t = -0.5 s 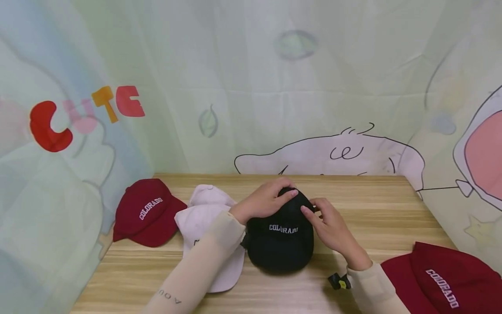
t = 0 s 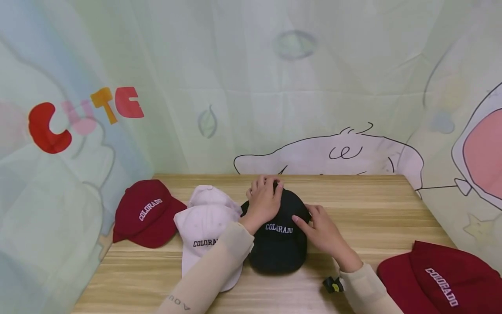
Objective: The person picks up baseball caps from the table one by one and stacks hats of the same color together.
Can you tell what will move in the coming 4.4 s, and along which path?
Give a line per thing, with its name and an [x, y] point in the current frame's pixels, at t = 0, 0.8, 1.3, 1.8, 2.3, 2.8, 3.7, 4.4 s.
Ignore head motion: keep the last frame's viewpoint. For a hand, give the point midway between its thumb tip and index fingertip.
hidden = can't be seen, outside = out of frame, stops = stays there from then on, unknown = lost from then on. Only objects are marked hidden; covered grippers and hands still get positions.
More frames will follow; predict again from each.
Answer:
red Colorado cap: [147, 213] [147, 213] [147, 213] [147, 213] [147, 213] [147, 216] [149, 212] [138, 209]
left hand: [272, 182] [261, 182] [239, 175] [165, 184] [124, 191] [114, 192] [117, 194] [110, 190]
right hand: [288, 209] [288, 209] [274, 205] [226, 223] [161, 258] [151, 262] [150, 257] [145, 260]

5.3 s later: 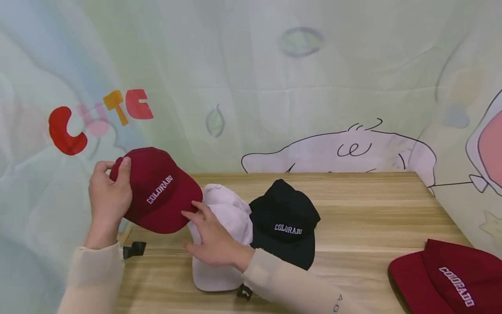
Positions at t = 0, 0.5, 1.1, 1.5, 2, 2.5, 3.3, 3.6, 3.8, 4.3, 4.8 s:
red Colorado cap: [157, 189] [208, 185] [257, 199] [283, 207] [317, 212] [347, 216] [354, 229] [350, 230] [350, 229] [351, 230] [342, 225]
left hand: [118, 164] [178, 154] [242, 161] [273, 165] [311, 168] [340, 173] [345, 190] [339, 191] [341, 193] [343, 192] [368, 209]
right hand: [176, 225] [227, 188] [270, 177] [296, 171] [329, 172] [359, 179] [362, 196] [354, 198] [351, 198] [354, 201] [379, 211]

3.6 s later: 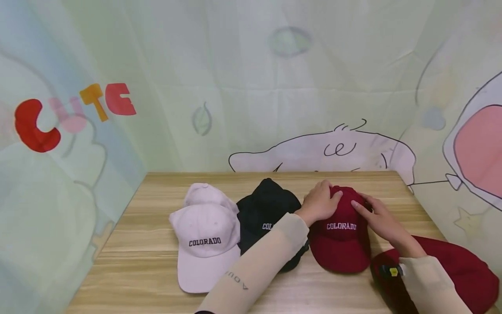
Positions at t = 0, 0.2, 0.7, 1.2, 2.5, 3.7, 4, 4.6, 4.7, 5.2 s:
red Colorado cap: [445, 269] [445, 269] [445, 269] [445, 269] [428, 278] [393, 250] [372, 247] [346, 237] [343, 235] [340, 236]
left hand: [326, 190] [328, 192] [331, 191] [354, 208] [380, 276] [348, 263] [334, 266] [317, 269] [315, 270] [320, 260]
right hand: [341, 196] [338, 197] [340, 200] [364, 209] [429, 238] [371, 200] [347, 199] [317, 198] [313, 199] [315, 194]

